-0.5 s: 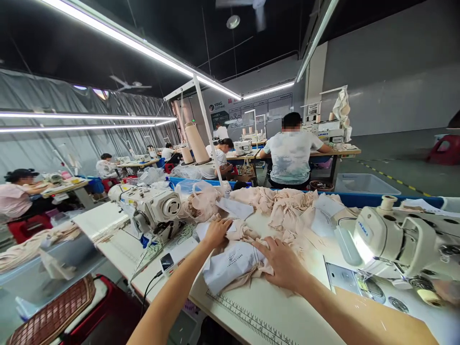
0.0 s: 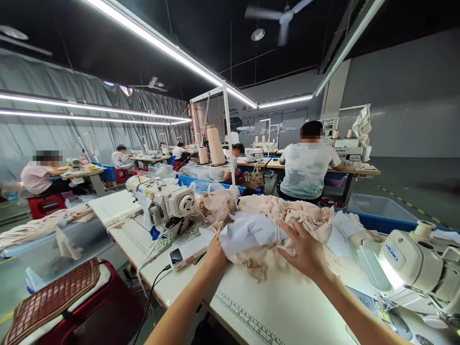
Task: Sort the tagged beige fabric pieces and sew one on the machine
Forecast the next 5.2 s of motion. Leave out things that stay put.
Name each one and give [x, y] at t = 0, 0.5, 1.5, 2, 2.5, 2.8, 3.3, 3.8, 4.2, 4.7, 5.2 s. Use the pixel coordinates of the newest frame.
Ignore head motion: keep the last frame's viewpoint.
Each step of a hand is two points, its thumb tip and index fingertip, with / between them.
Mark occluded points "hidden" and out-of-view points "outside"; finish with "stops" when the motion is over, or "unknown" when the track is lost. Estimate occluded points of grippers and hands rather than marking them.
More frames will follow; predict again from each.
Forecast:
large bundle of beige fabric pieces: [257, 255] [254, 273] [311, 344] outside [310, 319] [305, 320] [292, 307] [287, 304] [287, 296] [294, 298] [300, 300]
white printed paper tag: [248, 233] [223, 245] [275, 293] [280, 288] [267, 270] [265, 273] [267, 264] [260, 265] [261, 263] [260, 261] [264, 261]
thin dark bundle tie: hidden hidden hidden [267, 296] [263, 281] [258, 284] [253, 276] [208, 251] hidden hidden hidden
right hand: [282, 243]/[276, 221] [255, 232]/[252, 227] [285, 289]/[277, 263] [309, 284]/[279, 268] unknown

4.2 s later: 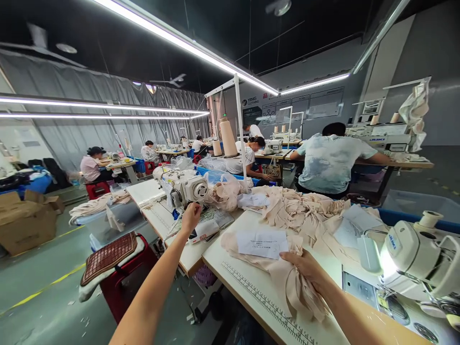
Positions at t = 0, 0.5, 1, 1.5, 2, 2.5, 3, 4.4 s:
large bundle of beige fabric pieces: [277, 265] [287, 264] [291, 267] [279, 253] [270, 245] [273, 240] [284, 234] [350, 267]
white printed paper tag: [262, 242] [261, 241] [266, 242] [221, 206] [207, 220] stops
left hand: [202, 206]/[201, 208] [216, 215]/[215, 217] [256, 247]/[263, 241] [209, 213]/[215, 208] [229, 242]/[241, 224] [255, 248]/[270, 227] [261, 236]/[279, 222] outside
right hand: [282, 253]/[280, 249] [283, 253]/[278, 247] [282, 252]/[277, 244] [280, 255]/[277, 244] [271, 245]/[270, 237] [272, 236]/[276, 232] [285, 236]/[290, 233] outside

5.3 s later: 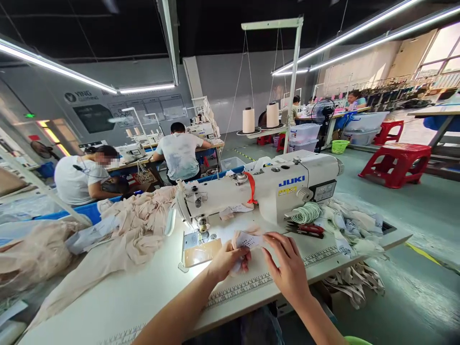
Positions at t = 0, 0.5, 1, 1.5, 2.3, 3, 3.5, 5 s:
small stack of beige fabric pieces: [244, 247] [246, 245] [247, 247] [252, 254] [253, 262] [253, 264] [267, 275] outside
brown tie strip with white label: [246, 241] [245, 244] [242, 261] [253, 271] [256, 276] [259, 269] [270, 263] outside
left hand: [252, 249]/[248, 259] [242, 239]/[247, 254] [240, 247]/[245, 253] [249, 268]/[259, 252] [253, 274]/[263, 249] [258, 272]/[263, 247] [269, 279]/[274, 257] outside
right hand: [267, 248]/[262, 239] [265, 254]/[259, 254] [262, 276]/[248, 271] [261, 256]/[260, 241] [265, 264]/[256, 257] [266, 265]/[256, 250] [277, 281]/[273, 285] outside

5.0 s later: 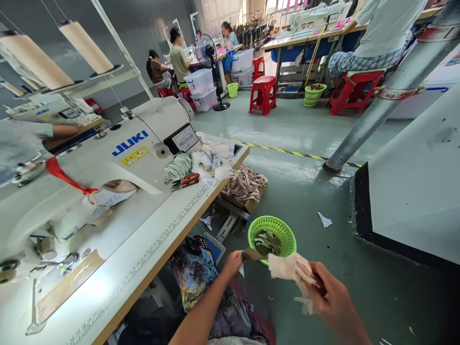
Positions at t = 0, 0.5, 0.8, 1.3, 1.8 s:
small stack of beige fabric pieces: [291, 270] [285, 280] [213, 301] [70, 331] [9, 320]
brown tie strip with white label: [250, 255] [268, 250] hidden hidden hidden
left hand: [250, 251]/[248, 257] [265, 248]/[268, 253] outside/[231, 304] outside/[74, 331] outside/[4, 331]
right hand: [300, 276]/[300, 277] [294, 285]/[300, 292] unknown

